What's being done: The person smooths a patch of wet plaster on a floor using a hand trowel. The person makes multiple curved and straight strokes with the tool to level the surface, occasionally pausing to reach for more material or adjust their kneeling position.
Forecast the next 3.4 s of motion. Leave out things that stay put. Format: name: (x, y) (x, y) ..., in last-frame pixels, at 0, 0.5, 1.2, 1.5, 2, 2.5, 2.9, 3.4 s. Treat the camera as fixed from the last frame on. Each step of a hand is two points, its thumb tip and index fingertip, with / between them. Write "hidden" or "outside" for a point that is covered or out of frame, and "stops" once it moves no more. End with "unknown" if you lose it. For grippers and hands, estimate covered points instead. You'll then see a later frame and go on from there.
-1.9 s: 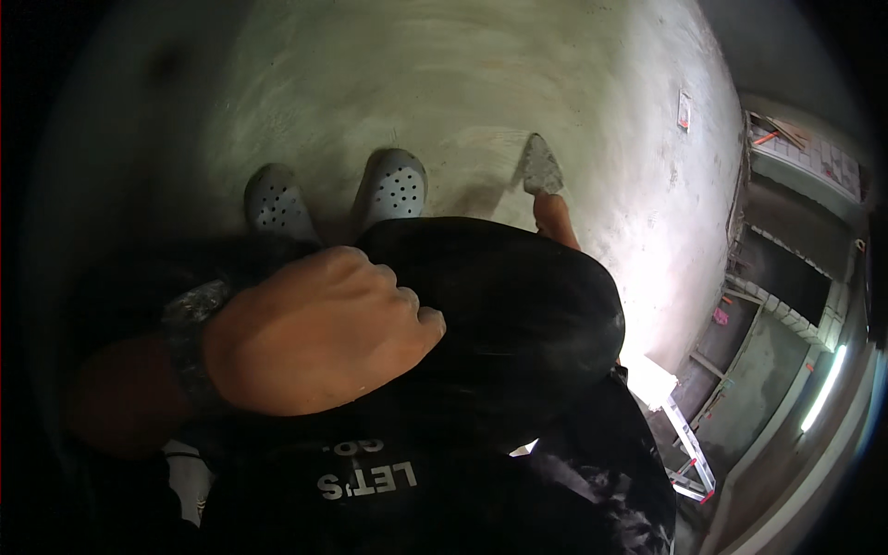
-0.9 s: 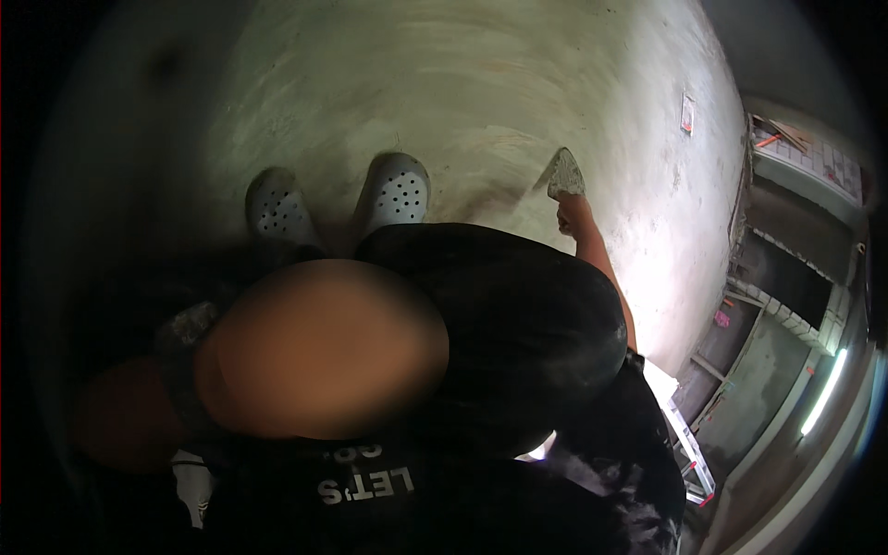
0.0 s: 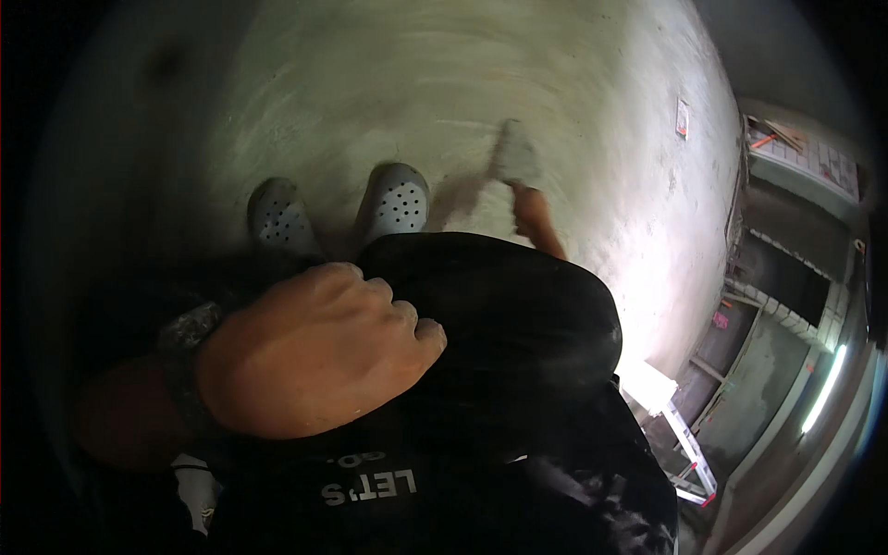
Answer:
pointed metal hand trowel: (515, 158) (517, 167) (550, 167) (526, 166) (514, 158) (533, 169) (479, 158) (440, 165)
left hand: (392, 371)/(405, 337) (391, 371)/(404, 340) (382, 360)/(407, 332) (391, 372)/(414, 341) (385, 366)/(402, 337) (383, 371)/(408, 339) (378, 374)/(395, 346) (378, 354)/(387, 328)
right hand: (511, 196)/(506, 190) (518, 198)/(515, 203) (557, 186)/(555, 203) (535, 201)/(533, 194) (514, 187)/(514, 195) (526, 199)/(530, 202) (491, 192)/(499, 194) (457, 198)/(469, 203)

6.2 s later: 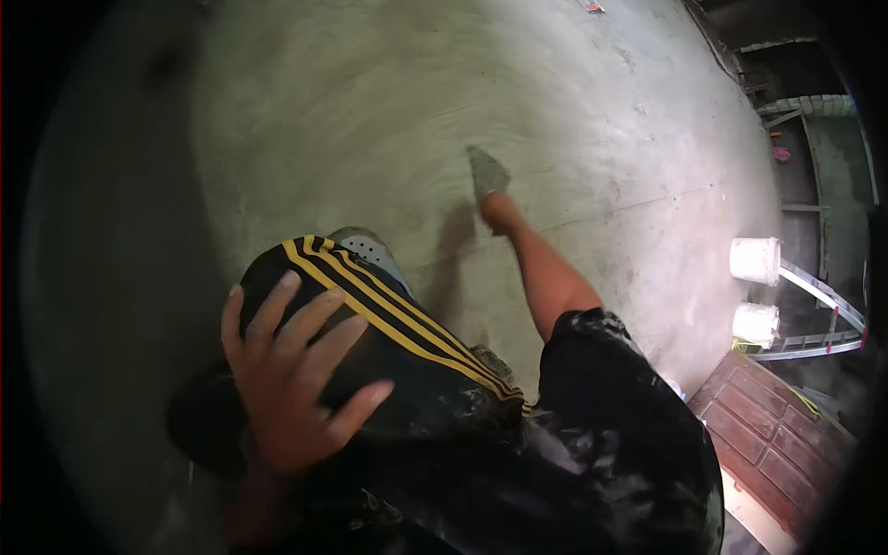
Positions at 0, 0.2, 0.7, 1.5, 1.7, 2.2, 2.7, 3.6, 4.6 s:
pointed metal hand trowel: (487, 175) (399, 225) (405, 211) (414, 224) (498, 173) (489, 168) (425, 199) (376, 198) (480, 195)
left hand: (334, 378)/(316, 339) (360, 362)/(357, 332) (365, 341)/(367, 313) (374, 349)/(381, 325) (361, 343)/(367, 320) (349, 359)/(358, 336) (347, 347)/(360, 323) (359, 350)/(371, 327) (343, 352)/(354, 331)
right hand: (484, 212)/(486, 214) (430, 249)/(432, 252) (431, 240)/(437, 242) (441, 250)/(444, 255) (485, 209)/(487, 217) (485, 200)/(483, 201) (440, 228)/(445, 228) (396, 229)/(409, 227) (479, 220)/(488, 234)

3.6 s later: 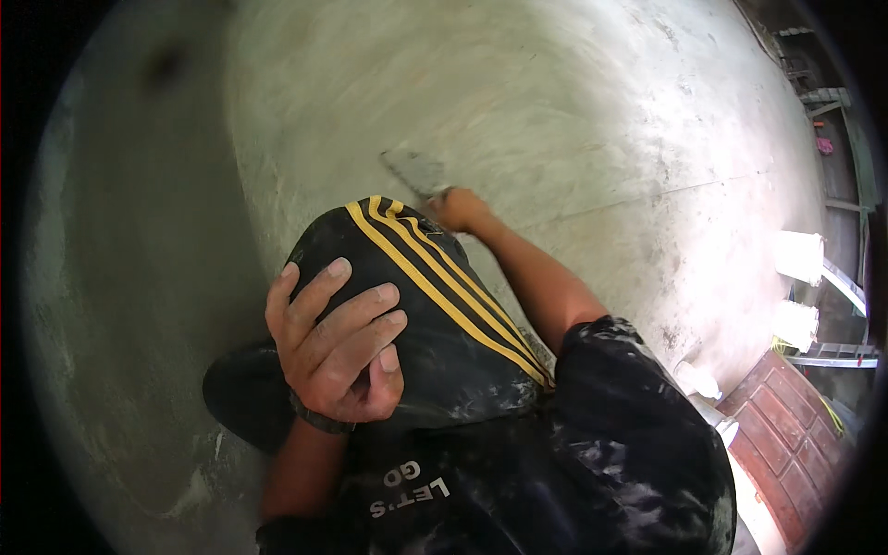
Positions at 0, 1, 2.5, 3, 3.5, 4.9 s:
pointed metal hand trowel: (418, 173) (527, 172) (463, 195) (518, 162) (527, 159) (462, 197)
left hand: (381, 341)/(396, 317) (364, 343)/(377, 321) (369, 332)/(391, 310) (375, 333)/(393, 309) (375, 335)/(385, 310) (388, 327)/(398, 303)
right hand: (438, 206)/(452, 204) (526, 199)/(535, 213) (500, 222)/(503, 224) (523, 200)/(525, 204) (516, 201)/(523, 209) (484, 224)/(486, 229)

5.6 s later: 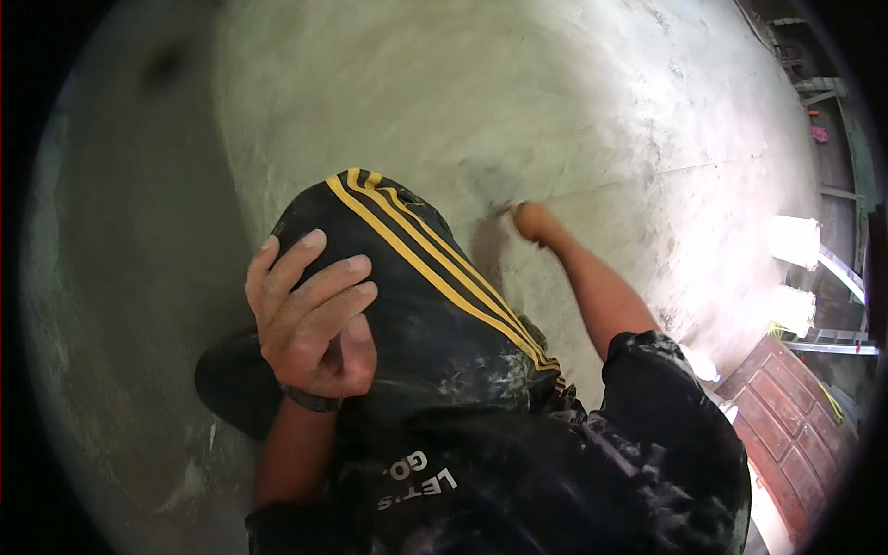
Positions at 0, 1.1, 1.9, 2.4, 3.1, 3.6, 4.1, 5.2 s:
pointed metal hand trowel: (494, 186) (586, 123) (406, 125) (545, 109) (387, 142) (541, 114) (403, 121) (517, 75)
left hand: (348, 312)/(363, 288) (348, 326)/(360, 305) (337, 302)/(355, 278) (346, 317)/(361, 294) (341, 304)/(360, 281) (340, 322)/(357, 297) (351, 309)/(367, 287) outside
right hand: (516, 213)/(519, 222) (589, 135)/(588, 146) (422, 161)/(429, 160) (547, 127)/(547, 146) (404, 172)/(413, 173) (539, 129)/(545, 146) (418, 155)/(426, 153) (520, 118)/(524, 134)

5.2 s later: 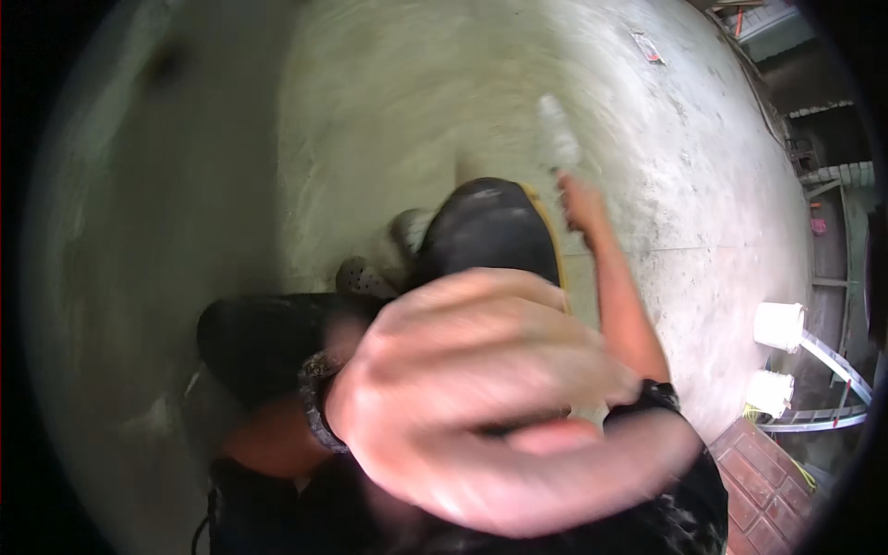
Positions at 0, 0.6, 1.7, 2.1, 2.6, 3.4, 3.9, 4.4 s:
pointed metal hand trowel: (558, 139) outside outside outside outside (583, 35) outside outside
left hand: (567, 410)/(577, 404) (551, 374)/(539, 360) (536, 352)/(526, 342) (530, 357)/(523, 346) (536, 352)/(529, 345) (544, 353)/(528, 339) (537, 336)/(552, 339) (453, 223)/(579, 369)
right hand: (554, 173)/(553, 188) outside outside outside outside (592, 11)/(580, 23) (580, 8)/(568, 18) (590, 2)/(574, 8)

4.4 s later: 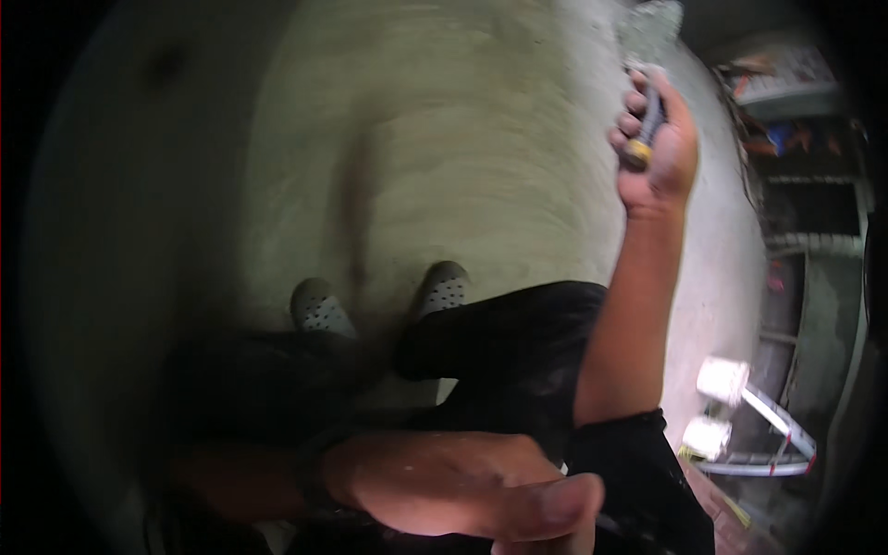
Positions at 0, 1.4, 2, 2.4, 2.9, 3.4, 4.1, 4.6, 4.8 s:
pointed metal hand trowel: (648, 42) (652, 66) (638, 46) (616, 1) (662, 30) (663, 26) (666, 21) (663, 20) (658, 20)
left hand: (582, 521)/(617, 547) (345, 404)/(335, 372) (227, 51)/(223, 43) (134, 75)/(141, 59) (119, 96)/(135, 75) (117, 75)/(126, 64) unknown
right hand: (671, 84)/(647, 81) (654, 76)/(645, 83) (654, 66)/(646, 76) (618, 17)/(601, 25) (646, 43)/(634, 57) (646, 42)/(635, 55) (648, 35)/(636, 49) (647, 38)/(634, 50) (638, 32)/(628, 46)

